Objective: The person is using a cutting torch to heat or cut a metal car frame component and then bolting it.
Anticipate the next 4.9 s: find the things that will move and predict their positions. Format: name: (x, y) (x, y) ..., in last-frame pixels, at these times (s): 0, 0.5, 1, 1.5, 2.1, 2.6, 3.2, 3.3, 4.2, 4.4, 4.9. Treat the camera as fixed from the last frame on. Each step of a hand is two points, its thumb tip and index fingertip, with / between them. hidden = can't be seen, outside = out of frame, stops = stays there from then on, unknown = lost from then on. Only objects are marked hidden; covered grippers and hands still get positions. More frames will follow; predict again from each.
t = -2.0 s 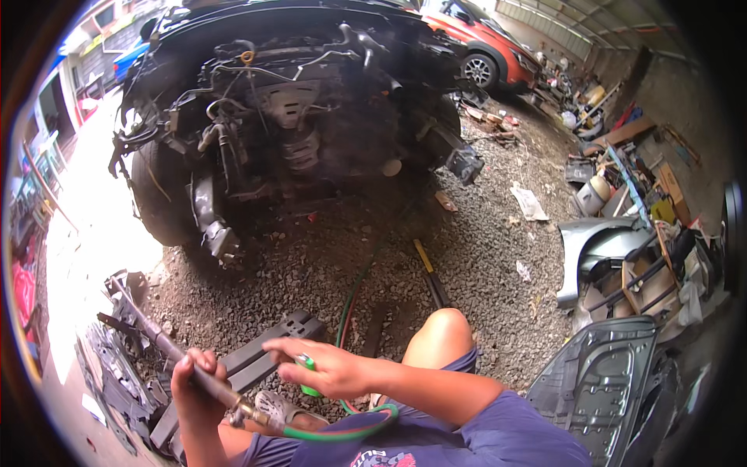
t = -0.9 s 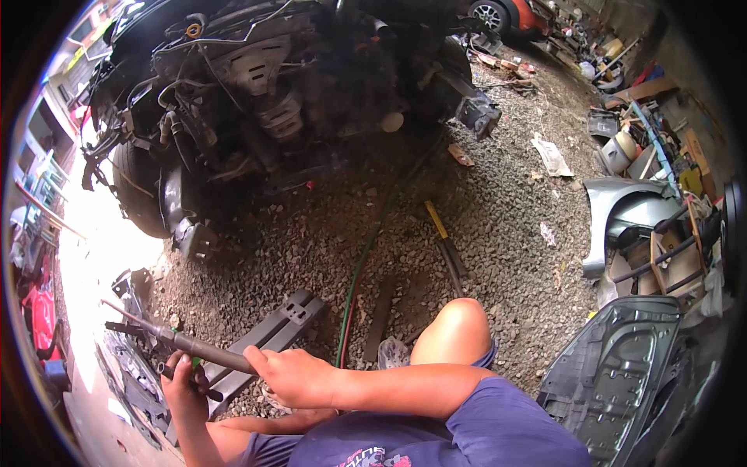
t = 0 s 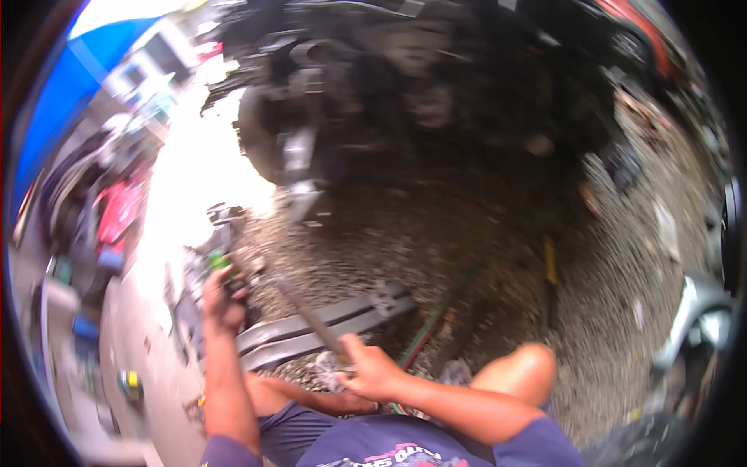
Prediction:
metal cutting torch with hoses: (303, 312) (280, 326) (280, 318) (289, 311) (295, 315) (299, 312) (298, 311) (299, 310) (303, 298) (296, 303) (296, 304)
green lighter: (218, 262) (200, 275) (214, 270) (233, 274) (208, 261) (222, 272) (220, 268) (222, 268) (288, 302) hidden hidden
short dark metal tube: (234, 312) (224, 303) (228, 292) (254, 307) (232, 292) (242, 298) (241, 295) (242, 294) (282, 313) hidden hidden
left hand: (227, 266)/(229, 258) (183, 264)/(204, 265) (206, 267)/(211, 261) (231, 264)/(235, 262) (205, 265)/(200, 253) (216, 268)/(211, 260) (217, 267)/(215, 258) (217, 267)/(215, 259) (297, 304)/(295, 302) (325, 317)/(313, 302) (322, 327)/(306, 314)
right hand: (334, 375)/(341, 343) (326, 391)/(328, 359) (326, 384)/(328, 354) (330, 382)/(336, 353) (333, 389)/(341, 363) (338, 382)/(341, 356) (336, 385)/(342, 358) (337, 385)/(344, 358) (337, 374)/(344, 350) stops

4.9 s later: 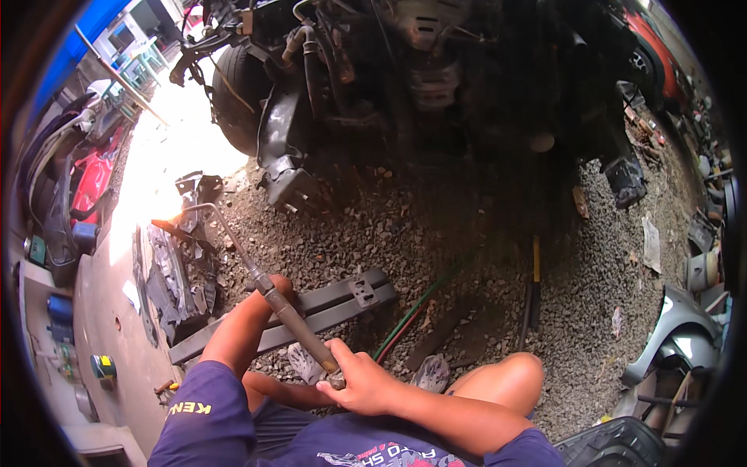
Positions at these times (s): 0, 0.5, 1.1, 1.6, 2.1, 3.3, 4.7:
metal cutting torch with hoses: (274, 299) (285, 295) (295, 278) (317, 274) (349, 278) (361, 311) (361, 308)
green lighter: hidden hidden hidden hidden (233, 250) (349, 329) (356, 334)
short dark metal tube: hidden hidden hidden hidden (229, 252) hidden (345, 338)
gray steel bumper beam: (280, 320) (284, 327) (277, 302) (269, 301) (257, 303) stops
left hand: (299, 315)/(283, 301) (311, 307)/(294, 310) (284, 277)/(276, 281) (278, 271)/(266, 271) (238, 259)/(238, 254) (367, 331)/(361, 343) (367, 340)/(367, 329)
right hand: (319, 383)/(325, 349) (322, 377)/(330, 345) (321, 358)/(332, 326) (325, 351)/(328, 315) (341, 340)/(352, 340) (377, 371)/(376, 364) (371, 371)/(375, 357)

